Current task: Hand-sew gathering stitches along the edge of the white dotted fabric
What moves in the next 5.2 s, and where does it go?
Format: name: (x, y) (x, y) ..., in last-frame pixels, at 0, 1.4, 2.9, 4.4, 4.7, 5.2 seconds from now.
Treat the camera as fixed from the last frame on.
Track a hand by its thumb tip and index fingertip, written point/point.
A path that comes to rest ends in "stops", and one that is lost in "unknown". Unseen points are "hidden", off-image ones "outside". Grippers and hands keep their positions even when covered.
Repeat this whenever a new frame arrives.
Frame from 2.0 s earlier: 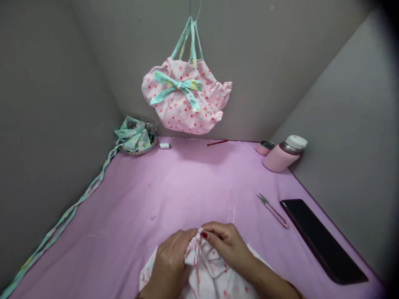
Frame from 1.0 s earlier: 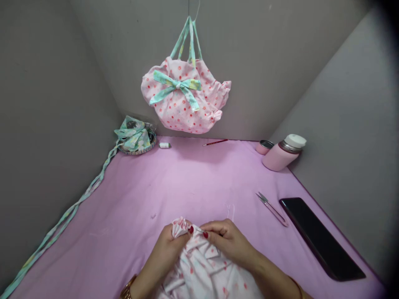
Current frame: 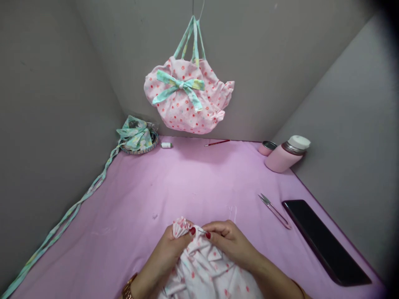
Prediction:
left hand: (197, 231)/(198, 235) (193, 232)/(188, 243) (193, 233)/(194, 238) (195, 230)/(195, 239) (191, 235)/(193, 237) (193, 237)/(200, 236)

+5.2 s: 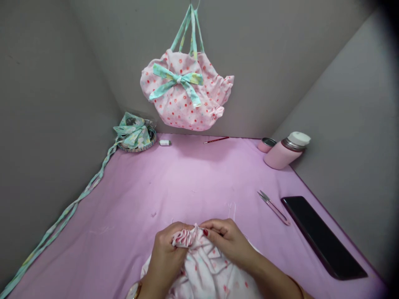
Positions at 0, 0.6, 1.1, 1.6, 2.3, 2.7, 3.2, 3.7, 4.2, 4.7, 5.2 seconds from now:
left hand: (192, 235)/(199, 234) (189, 235)/(194, 244) (192, 227)/(192, 235) (193, 227)/(191, 234) (195, 229)/(194, 235) (196, 230)/(195, 234) (195, 225)/(194, 231) (190, 231)/(191, 236) (191, 234)/(193, 239) (191, 226)/(191, 235) (192, 226)/(193, 235)

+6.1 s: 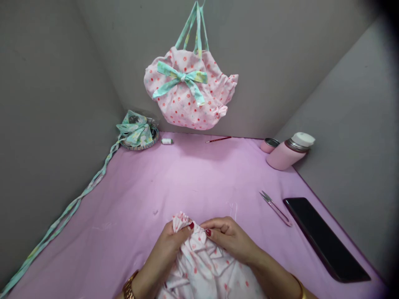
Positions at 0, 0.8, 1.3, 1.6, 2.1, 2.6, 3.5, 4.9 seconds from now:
left hand: (196, 225)/(194, 234) (197, 225)/(197, 233) (196, 224)/(195, 231) (194, 225)/(193, 233) (192, 232)/(190, 241) (192, 223)/(191, 232) (195, 224)/(194, 234) (204, 228)/(200, 234)
right hand: (204, 233)/(195, 229) (203, 229)/(199, 232) (203, 229)/(196, 229) (203, 229)/(195, 229) (201, 230)/(195, 231) (202, 229)/(196, 230) (203, 229)/(196, 229) (202, 227)/(203, 231)

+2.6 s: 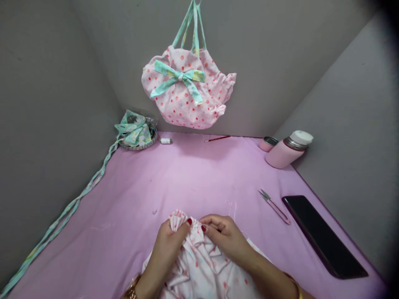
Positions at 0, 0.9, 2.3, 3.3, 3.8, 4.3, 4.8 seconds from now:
white dotted fabric: (201, 266) (201, 266) (205, 272) outside outside (221, 285) (208, 291)
left hand: (191, 222)/(190, 231) (194, 223)/(193, 232) (203, 227)/(198, 233) (201, 237)/(196, 237) (199, 236)/(196, 238) stops

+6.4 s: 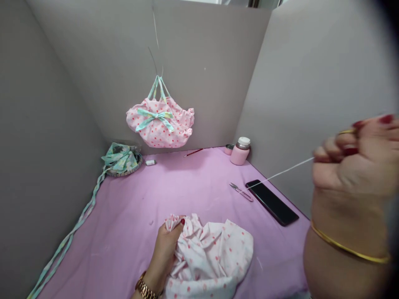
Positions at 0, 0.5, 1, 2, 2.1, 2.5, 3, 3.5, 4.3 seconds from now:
sewing needle with white thread: hidden (233, 172) (205, 216) hidden hidden hidden (207, 238) hidden hidden
left hand: (186, 222)/(187, 219) (185, 222)/(186, 218) (182, 221)/(179, 218) (186, 226)/(183, 223) stops

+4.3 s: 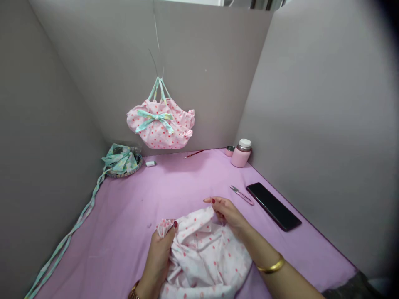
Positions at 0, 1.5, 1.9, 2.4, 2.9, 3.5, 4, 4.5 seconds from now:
white dotted fabric: (203, 257) (199, 262) (200, 264) (200, 265) (198, 269) (203, 258) (200, 274) (202, 265)
left hand: (181, 223)/(180, 226) (181, 230)/(175, 240) (179, 236)/(177, 234) (181, 235)/(183, 233) (178, 226)/(179, 228) (186, 227)/(187, 230) (175, 236)/(176, 241) (171, 234)/(174, 238)
right hand: (210, 202)/(211, 207) (197, 223)/(197, 230) (198, 222)/(197, 229) (198, 223)/(197, 229) (193, 265)/(190, 252) outside (207, 216)/(202, 211) unknown

